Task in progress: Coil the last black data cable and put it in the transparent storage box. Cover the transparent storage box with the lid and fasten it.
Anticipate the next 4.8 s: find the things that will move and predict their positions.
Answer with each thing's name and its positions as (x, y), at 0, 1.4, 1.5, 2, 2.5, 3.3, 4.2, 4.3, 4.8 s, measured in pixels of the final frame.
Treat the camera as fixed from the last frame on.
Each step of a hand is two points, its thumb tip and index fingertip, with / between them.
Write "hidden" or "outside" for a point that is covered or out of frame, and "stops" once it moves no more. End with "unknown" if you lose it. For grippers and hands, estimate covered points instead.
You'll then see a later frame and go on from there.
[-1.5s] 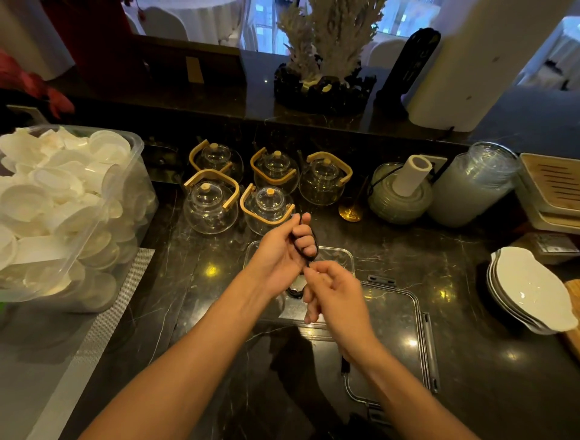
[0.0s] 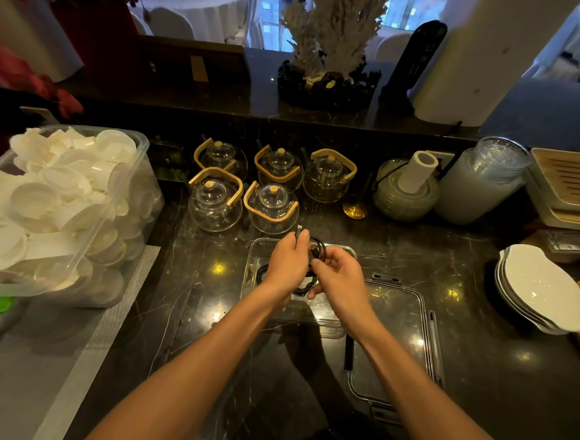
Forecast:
black data cable: (314, 251) (308, 256) (310, 257) (311, 265) (302, 275) stops
left hand: (305, 230)/(311, 247) (297, 243)/(304, 258) (300, 243)/(307, 257) (311, 257)/(315, 261) (291, 293)/(279, 296) (290, 290)/(281, 287) (362, 394)/(371, 368) (358, 387)/(367, 372) (364, 377)/(362, 375)
right hand: (313, 262)/(312, 253) (322, 235)/(328, 239) (323, 234)/(329, 240) (321, 258)/(324, 259) (306, 294)/(307, 288) (310, 285)/(313, 285) (395, 387)/(396, 379) (388, 407)/(392, 389) (390, 428)/(401, 397)

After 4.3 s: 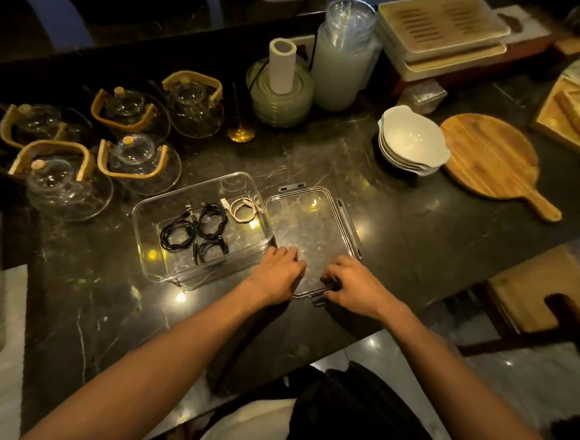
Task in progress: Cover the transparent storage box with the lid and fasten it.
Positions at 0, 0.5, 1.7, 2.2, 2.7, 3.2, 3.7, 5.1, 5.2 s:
transparent lid with black latches: (310, 239) (316, 241) (330, 119) (201, 191) (201, 221) (203, 224) stops
left hand: (295, 290)/(299, 274) (297, 279)/(296, 279) (227, 136)/(209, 130) (123, 205)/(138, 215) (135, 225)/(138, 238) (138, 231)/(140, 239) (135, 235)/(137, 236) (218, 267)/(184, 206) (218, 268)/(184, 207)
right hand: (323, 293)/(323, 277) (331, 306)/(333, 280) (387, 115)/(373, 127) (253, 152)/(252, 165) (252, 184)/(259, 201) (260, 191)/(267, 206) (260, 191)/(262, 204) (200, 191)/(202, 178) (200, 190)/(203, 180)

